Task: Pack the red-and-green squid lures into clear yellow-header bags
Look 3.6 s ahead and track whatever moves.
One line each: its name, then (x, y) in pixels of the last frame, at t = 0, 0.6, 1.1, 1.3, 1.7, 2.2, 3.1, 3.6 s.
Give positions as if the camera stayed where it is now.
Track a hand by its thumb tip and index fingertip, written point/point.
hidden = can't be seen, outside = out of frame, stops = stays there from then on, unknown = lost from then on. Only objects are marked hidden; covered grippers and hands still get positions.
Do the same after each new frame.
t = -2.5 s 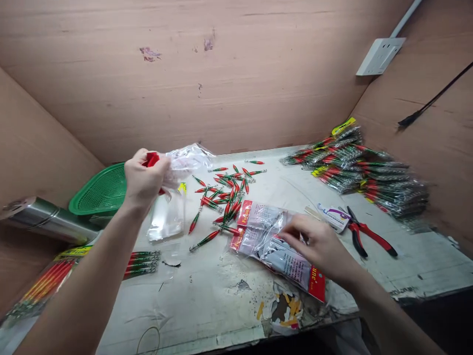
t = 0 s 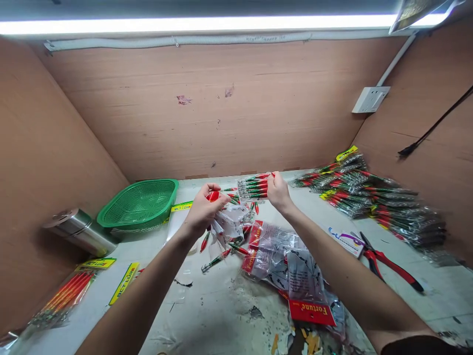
red-header lure packet: (225, 219) (219, 225) (232, 285) (239, 289) (247, 288) (255, 294) (170, 211) (170, 181)
red-header lure packet: (255, 187) (242, 190) (280, 169) (348, 220) hidden hidden hidden hidden
red-header lure packet: (307, 291) (307, 291) (307, 291) (307, 291) (307, 291) (333, 277) (235, 199) (226, 179)
left hand: (232, 198)/(220, 191) (230, 197)/(229, 200) (277, 303)/(279, 298) (290, 319)/(289, 299) (300, 314)/(293, 294) (315, 319)/(313, 299) (210, 197)/(209, 197) (206, 169)/(208, 168)
right hand: (267, 173)/(268, 179) (233, 183)/(245, 182) (294, 159)/(297, 161) (343, 216)/(347, 218) (326, 260)/(326, 256) (332, 267)/(327, 273) (260, 195)/(261, 198) (249, 177)/(251, 178)

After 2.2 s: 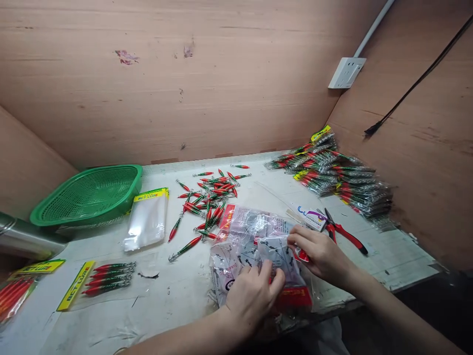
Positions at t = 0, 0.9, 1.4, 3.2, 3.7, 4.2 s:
red-header lure packet: (223, 276) (116, 202) (117, 165) hidden hidden hidden
red-header lure packet: (281, 264) (197, 183) (192, 161) hidden hidden hidden
red-header lure packet: hidden hidden hidden (295, 226) (282, 231) (253, 261)
left hand: (276, 291)/(277, 274) (169, 183)/(170, 183) (164, 150)/(167, 148) unknown
right hand: (294, 244)/(289, 250) (223, 178)/(224, 181) (216, 158)/(218, 160) unknown

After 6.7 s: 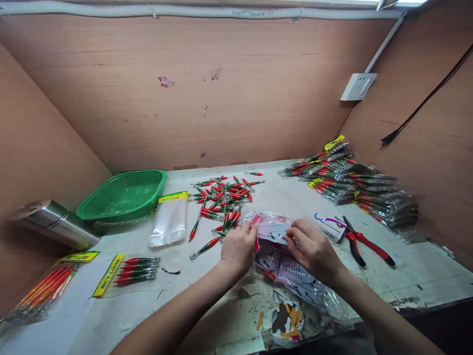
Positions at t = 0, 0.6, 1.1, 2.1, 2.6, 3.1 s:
red-header lure packet: (272, 230) (237, 193) (200, 165) (233, 233) (232, 230) (224, 243)
red-header lure packet: hidden hidden hidden (263, 205) (255, 212) (235, 230)
left hand: (252, 240)/(256, 232) (218, 199)/(219, 192) (189, 157)/(185, 158) (254, 191)/(251, 195) (235, 201)/(236, 200) (220, 207)/(217, 206)
right hand: (286, 233)/(285, 239) (264, 173)/(264, 178) (274, 226)/(279, 233) (290, 211)/(287, 215) (275, 229)/(273, 222) (261, 244)/(254, 235)

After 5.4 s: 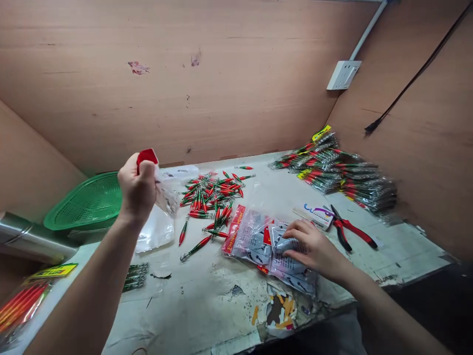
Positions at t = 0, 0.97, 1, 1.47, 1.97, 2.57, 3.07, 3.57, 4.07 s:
red-header lure packet: (285, 240) (296, 243) (298, 243) (282, 220) (225, 161) hidden hidden hidden hidden
red-header lure packet: hidden hidden hidden hidden (279, 239) (283, 240) (286, 242) (277, 242) (261, 241)
left hand: (151, 163)/(152, 171) (271, 228)/(275, 228) (270, 226)/(274, 229) (252, 210)/(252, 216) (203, 206)/(202, 191) (255, 269)/(256, 258) (250, 265)/(254, 256) (269, 254)/(264, 239) (249, 238)/(245, 245)
right hand: (286, 249)/(282, 242) (307, 226)/(312, 230) (309, 225)/(313, 230) (282, 191)/(283, 205) (227, 147)/(224, 154) (280, 224)/(276, 226) (280, 229)/(281, 233) (285, 203)/(287, 205) (266, 223)/(272, 219)

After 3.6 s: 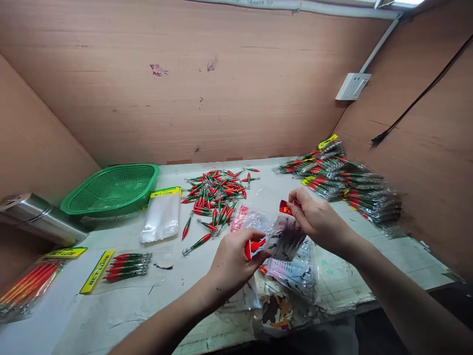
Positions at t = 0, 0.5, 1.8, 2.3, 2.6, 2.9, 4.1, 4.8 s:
red-header lure packet: (278, 240) (262, 238) hidden (238, 154) (234, 159) hidden hidden hidden
left hand: (269, 252)/(265, 237) (251, 235)/(247, 241) (209, 203)/(218, 199) (229, 248)/(235, 239) (231, 254)/(234, 255) (231, 252)/(235, 251) (234, 253)/(237, 251) (237, 248)/(239, 250)
right hand: (288, 205)/(290, 206) (269, 222)/(274, 219) unknown

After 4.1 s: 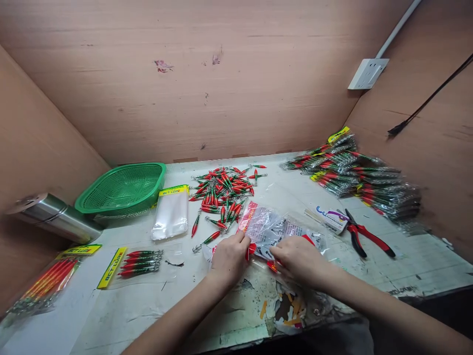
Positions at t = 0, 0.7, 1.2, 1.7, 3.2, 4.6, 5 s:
red-header lure packet: hidden hidden (317, 220) (277, 202) (296, 201) (368, 269) (337, 263)
red-header lure packet: (262, 252) (263, 246) (255, 251) (249, 189) (188, 147) hidden hidden
red-header lure packet: hidden hidden (298, 274) (298, 274) (298, 274) (285, 243) (276, 242)
right hand: (276, 260)/(278, 261) (280, 250)/(280, 253) (328, 189)/(329, 200) (286, 158)/(288, 166) (291, 170)/(294, 175) (316, 230)/(307, 231) (299, 231)/(301, 236)

